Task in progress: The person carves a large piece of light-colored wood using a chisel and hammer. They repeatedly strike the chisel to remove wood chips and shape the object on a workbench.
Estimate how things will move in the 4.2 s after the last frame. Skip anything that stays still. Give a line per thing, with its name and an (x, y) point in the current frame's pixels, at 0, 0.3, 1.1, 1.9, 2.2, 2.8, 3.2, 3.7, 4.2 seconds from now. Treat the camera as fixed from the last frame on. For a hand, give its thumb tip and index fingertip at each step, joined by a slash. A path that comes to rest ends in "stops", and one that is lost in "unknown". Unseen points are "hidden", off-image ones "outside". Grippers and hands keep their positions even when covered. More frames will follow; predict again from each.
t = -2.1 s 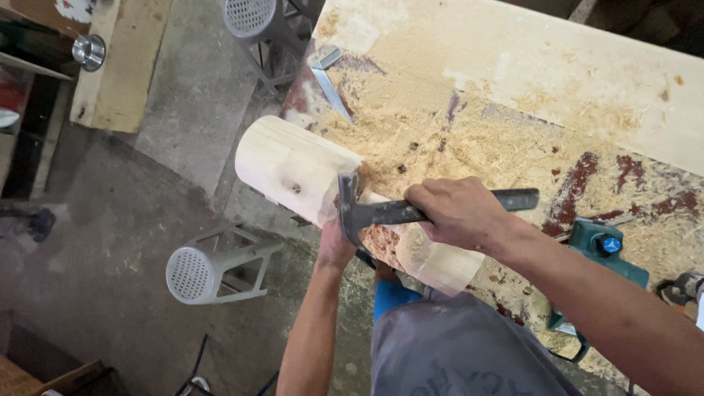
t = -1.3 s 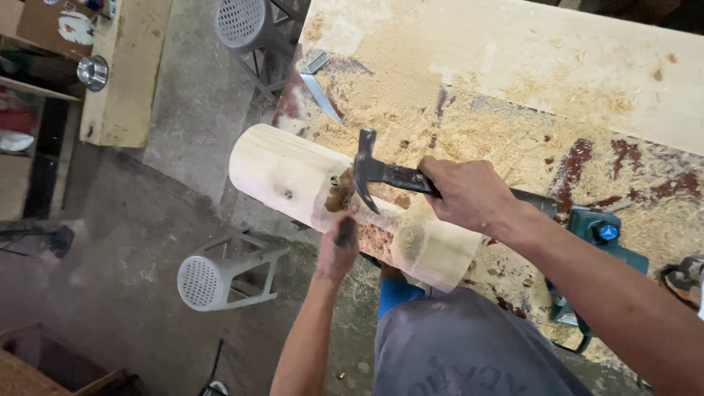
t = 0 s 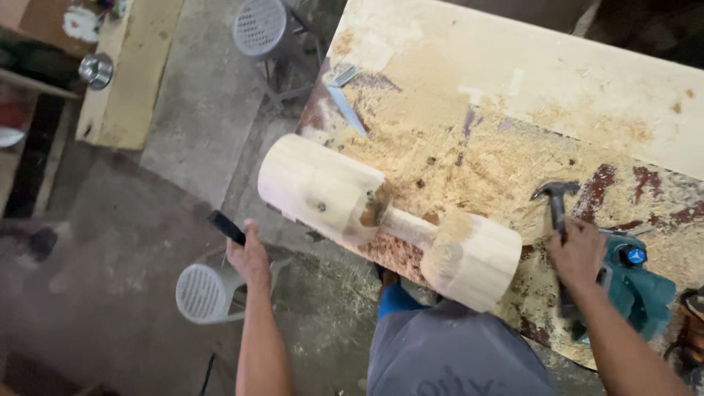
black-handled claw hammer: (560, 233) (534, 237) (534, 237) (550, 243) (569, 226) (409, 90) (403, 93) (428, 91) (403, 54)
black-handled chisel: (233, 233) (249, 201) (284, 167) (315, 200) (331, 183) (350, 169) (356, 179) (365, 188) (360, 175)
dumbbell-shaped carved log: (385, 218) (385, 220) (392, 230) (385, 219) stops
left hand: (249, 223)/(250, 230) (262, 192)/(264, 198) (292, 169)/(282, 176) (341, 199)/(328, 194) (352, 187)/(341, 180) (367, 178)/(354, 170) (369, 184)/(351, 171) (375, 193)/(363, 186) (375, 183)/(359, 171)
right hand: (553, 235)/(564, 220) (542, 265)/(523, 254) (543, 286)/(522, 276) (537, 257)/(571, 237) (560, 227)/(570, 220) (437, 132)/(433, 96) (398, 123)/(340, 115) (419, 124)/(350, 131) (414, 85)/(364, 29)

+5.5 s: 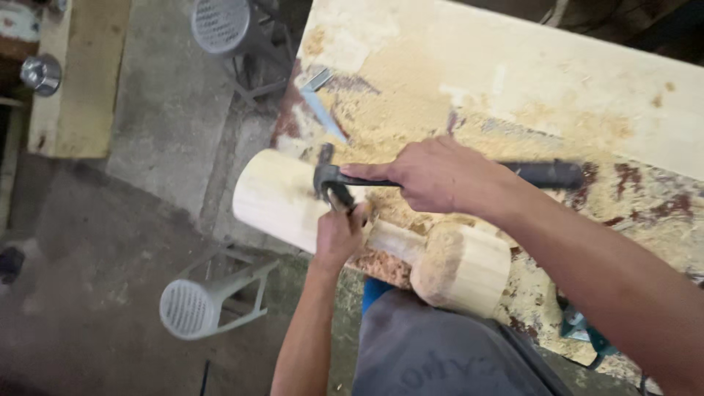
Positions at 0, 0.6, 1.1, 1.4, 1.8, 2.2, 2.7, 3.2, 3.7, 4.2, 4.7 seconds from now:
black-handled claw hammer: (435, 176) (435, 156) (390, 176) (377, 189) (401, 188) (400, 194) (361, 201) (430, 182) (413, 163) (393, 162) (448, 203)
black-handled chisel: (348, 201) (362, 250) (315, 214) (326, 216) (330, 218) (329, 223) (335, 220) (330, 220) (338, 207) (339, 200) (352, 208)
left hand: (361, 207)/(340, 188) (383, 248)/(379, 239) (335, 213)/(322, 208) (343, 220)/(326, 209) (342, 220)/(331, 212) (345, 221)/(331, 212) (349, 226)/(340, 219) (350, 222)/(343, 217) (352, 211)/(339, 205) (359, 210)/(341, 200) (363, 219)/(345, 198)
right hand: (411, 176)/(341, 165) (439, 178)/(398, 116) (397, 185)/(316, 152) (363, 197)/(287, 184) (381, 199)/(307, 196) (369, 196)/(295, 192) (357, 198)/(292, 177) (438, 191)/(376, 146) (426, 172)/(349, 128) (399, 181)/(342, 138) (422, 206)/(354, 193)

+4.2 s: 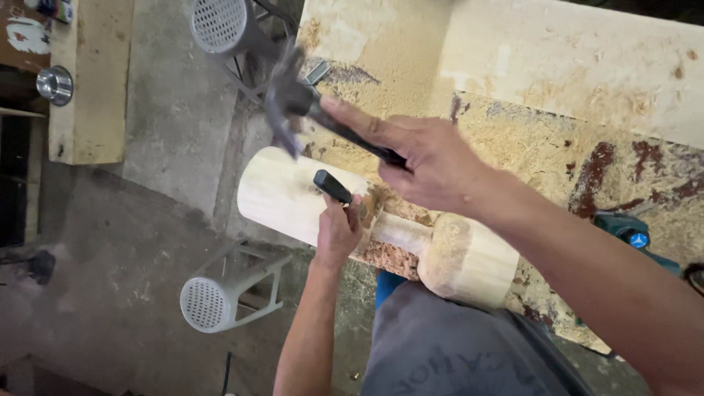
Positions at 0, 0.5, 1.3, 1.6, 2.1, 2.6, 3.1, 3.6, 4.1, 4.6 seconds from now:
black-handled claw hammer: (385, 152) (446, 191) (435, 211) (463, 214) (424, 202) (343, 190) (334, 199) (375, 216) (339, 235) (417, 231)
black-handled chisel: (341, 194) (354, 201) (350, 208) (401, 250) (314, 215) (319, 216) (325, 215) (331, 226) (342, 213) (358, 224)
left hand: (361, 203)/(343, 193) (366, 212)/(346, 191) (361, 210)/(347, 197) (393, 241)/(390, 224) (330, 214)/(319, 209) (336, 213)/(326, 210) (342, 218)/(334, 210) (346, 228)/(332, 214) (358, 221)/(355, 231) (363, 222)/(355, 214)
right hand: (393, 172)/(330, 131) (420, 196)/(349, 186) (417, 211)/(361, 178) (442, 207)/(387, 182) (425, 207)/(358, 166) (358, 193)/(264, 172) (333, 204)/(248, 199) (356, 222)/(280, 225) (352, 246)/(271, 234) (402, 234)/(325, 223)

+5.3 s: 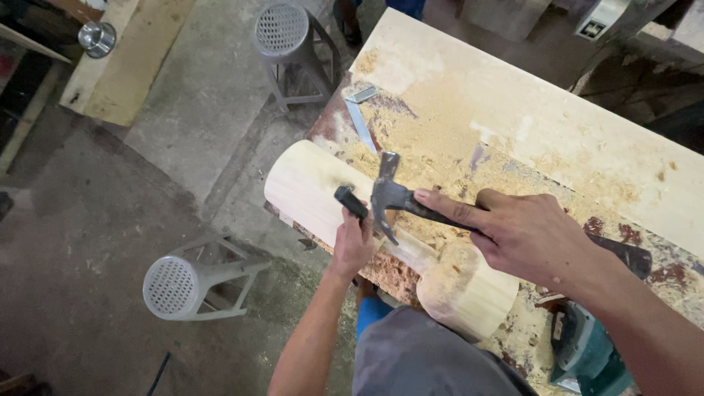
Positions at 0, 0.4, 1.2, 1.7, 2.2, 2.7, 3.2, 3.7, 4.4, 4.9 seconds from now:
black-handled claw hammer: (484, 224) (465, 204) (475, 251) (473, 260) (485, 257) (498, 248) (483, 248) (477, 247) (481, 263) (490, 245)
black-handled chisel: (357, 208) (374, 219) (374, 226) (373, 239) (397, 274) (368, 212) (373, 225) (387, 235) (404, 248) (337, 223)
left hand: (366, 220)/(358, 209) (379, 229)/(369, 213) (382, 230)/(379, 215) (384, 232)/(386, 219) (396, 266)/(402, 251) (377, 219)/(374, 208) (381, 223)/(383, 207) (394, 221)/(400, 204) (394, 243)/(400, 238) (359, 221)/(362, 217)
right hand: (470, 232)/(418, 194) (440, 206)/(400, 165) (439, 235)/(407, 203) (452, 262)/(404, 235) (475, 267)/(463, 220) (488, 253)/(466, 202) (458, 244)/(415, 215) (455, 250)/(421, 224) (477, 271)/(452, 234) (493, 253)/(460, 207)

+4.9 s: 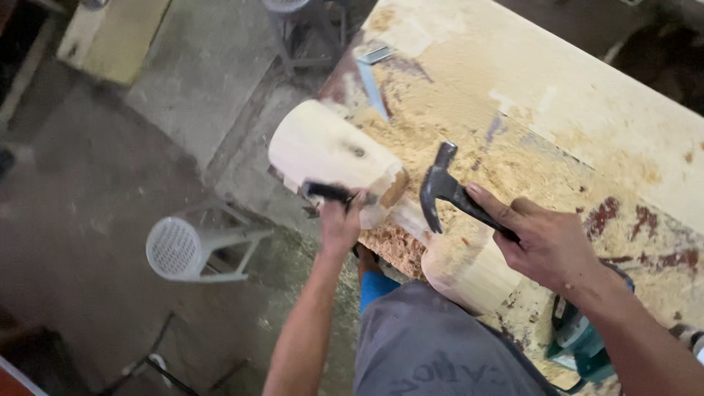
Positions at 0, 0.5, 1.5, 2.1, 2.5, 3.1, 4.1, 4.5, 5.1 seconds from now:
black-handled claw hammer: (500, 225) (463, 169) (386, 153) (426, 188) (462, 199) (438, 179) (438, 205) (436, 220) (480, 215)
black-handled chisel: (339, 195) (346, 179) (368, 177) (361, 194) (428, 240) (362, 187) (367, 204) (359, 201) (347, 197)
left hand: (362, 194)/(365, 190) (360, 188)/(352, 174) (381, 195)/(368, 178) (369, 198)/(369, 187) (419, 238)/(424, 221) (371, 196)/(366, 179) (372, 201)/(365, 182) (366, 198)/(368, 189) (362, 200)/(361, 194)
right hand: (502, 234)/(473, 183) (465, 171)/(420, 137) (374, 166)/(309, 140) (416, 189)/(344, 180) (440, 193)/(377, 185) (447, 183)/(383, 166) (426, 210)/(363, 204) (434, 214)/(362, 204) (474, 215)/(460, 183)

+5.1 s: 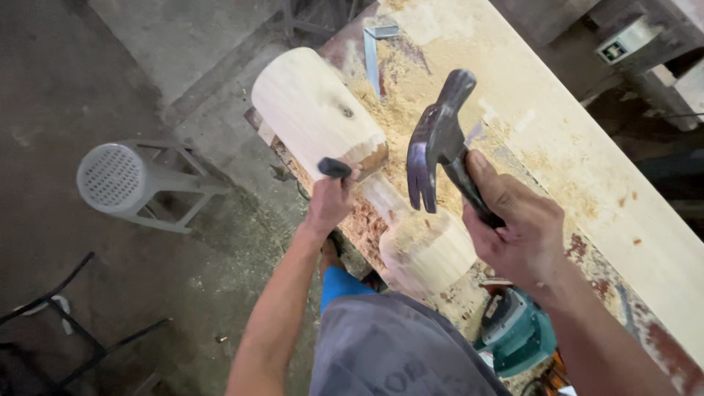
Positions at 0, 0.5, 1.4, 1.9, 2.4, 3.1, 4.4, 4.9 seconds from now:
black-handled claw hammer: (479, 200) (443, 213) (422, 228) (458, 217) (466, 199) (451, 201) (461, 206) (457, 224)
black-handled chisel: (339, 169) (352, 198) (356, 212) (358, 220) (354, 161) hidden hidden hidden
left hand: (352, 176)/(353, 171) (362, 198)/(356, 163) (358, 199)/(346, 174) (362, 212)/(361, 201) (360, 174)/(360, 160) (373, 174)/(384, 166) (367, 179)/(371, 162) (371, 177)/(376, 163)
right hand: (470, 202)/(473, 162) (427, 212)/(383, 201) (420, 226)/(384, 225) (446, 212)/(411, 185) (463, 205)/(441, 162) (440, 205)/(413, 171) (454, 211)/(451, 169) (445, 225)/(424, 183)

